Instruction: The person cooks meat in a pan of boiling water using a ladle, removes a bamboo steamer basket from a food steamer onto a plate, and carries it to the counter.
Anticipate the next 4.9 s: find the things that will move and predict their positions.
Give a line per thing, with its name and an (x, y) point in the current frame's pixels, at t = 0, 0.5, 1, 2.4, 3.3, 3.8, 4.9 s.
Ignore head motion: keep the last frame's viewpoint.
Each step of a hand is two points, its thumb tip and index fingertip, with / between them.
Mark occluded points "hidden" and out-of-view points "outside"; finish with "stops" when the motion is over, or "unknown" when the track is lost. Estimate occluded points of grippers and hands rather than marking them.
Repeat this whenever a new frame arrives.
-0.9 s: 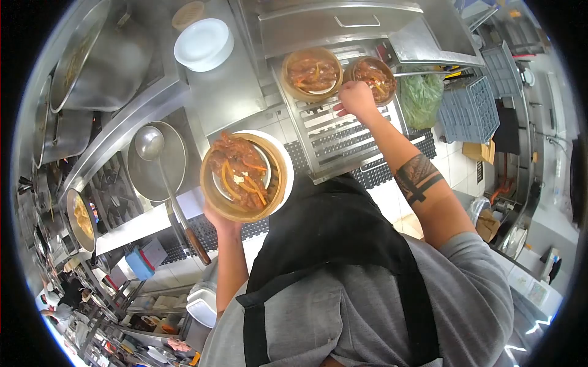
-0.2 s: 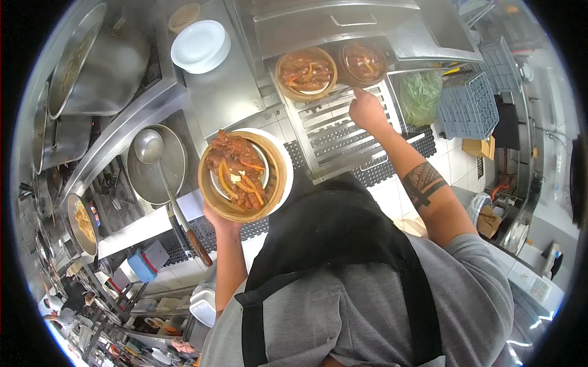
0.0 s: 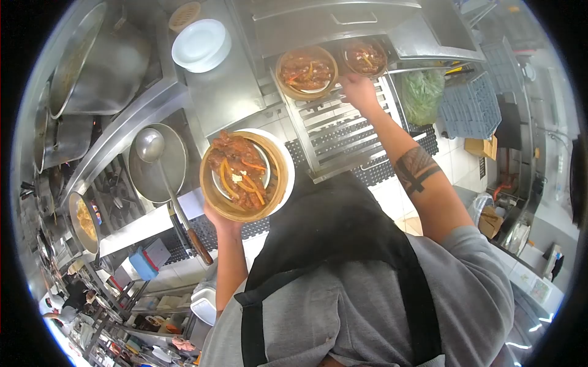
bamboo steamer basket of chicken feet: (242, 176) (243, 178) (251, 165) hidden hidden (261, 221) (209, 228)
bamboo steamer basket of chicken feet: (307, 72) (314, 78) (318, 99) (269, 140) (225, 202) (217, 231) (171, 228)
white plate: (256, 172) (255, 174) hidden hidden (246, 199) (259, 218) (206, 223)
slatted steel steamer drawer: (343, 122) (343, 122) (343, 122) (345, 112) (338, 87) hidden hidden
slatted steel steamer drawer: (336, 24) (336, 24) (336, 24) (336, 24) (344, 30) (409, 132) (375, 125)
left hand: (208, 187)/(217, 169) (209, 190)/(216, 173) (210, 177)/(222, 165) (212, 158)/(232, 143) (191, 237)/(197, 205) (217, 267)/(217, 232) (159, 250)/(165, 225)
right hand: (344, 81)/(343, 83) (337, 89)/(339, 98) (343, 95)/(346, 100) (367, 178)/(365, 171) (362, 26)/(363, 25) (427, 203)/(421, 194) (472, 114)/(472, 102)

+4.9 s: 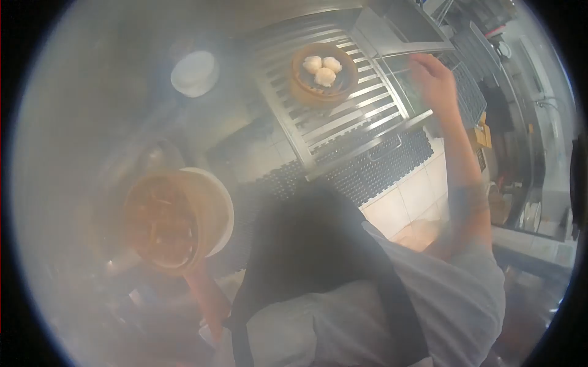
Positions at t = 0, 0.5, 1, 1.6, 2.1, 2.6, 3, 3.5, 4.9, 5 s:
bamboo steamer basket of chicken feet: (204, 217) (190, 210) (269, 328) outside hidden hidden hidden hidden hidden hidden
bamboo steamer basket of chicken feet: (170, 221) (159, 217) (236, 293) outside outside outside outside outside outside outside
white plate: (201, 212) (195, 209) (256, 289) outside hidden hidden hidden outside hidden hidden
slatted steel steamer drawer: (335, 103) (342, 99) (302, 55) hidden hidden hidden hidden hidden hidden hidden
left hand: (157, 235)/(164, 214) (163, 229)/(170, 210) (242, 321)/(240, 308) outside outside outside outside outside outside outside
right hand: (414, 67)/(414, 61) (383, 133)/(376, 139) (312, 39)/(304, 45) outside outside outside outside outside outside outside

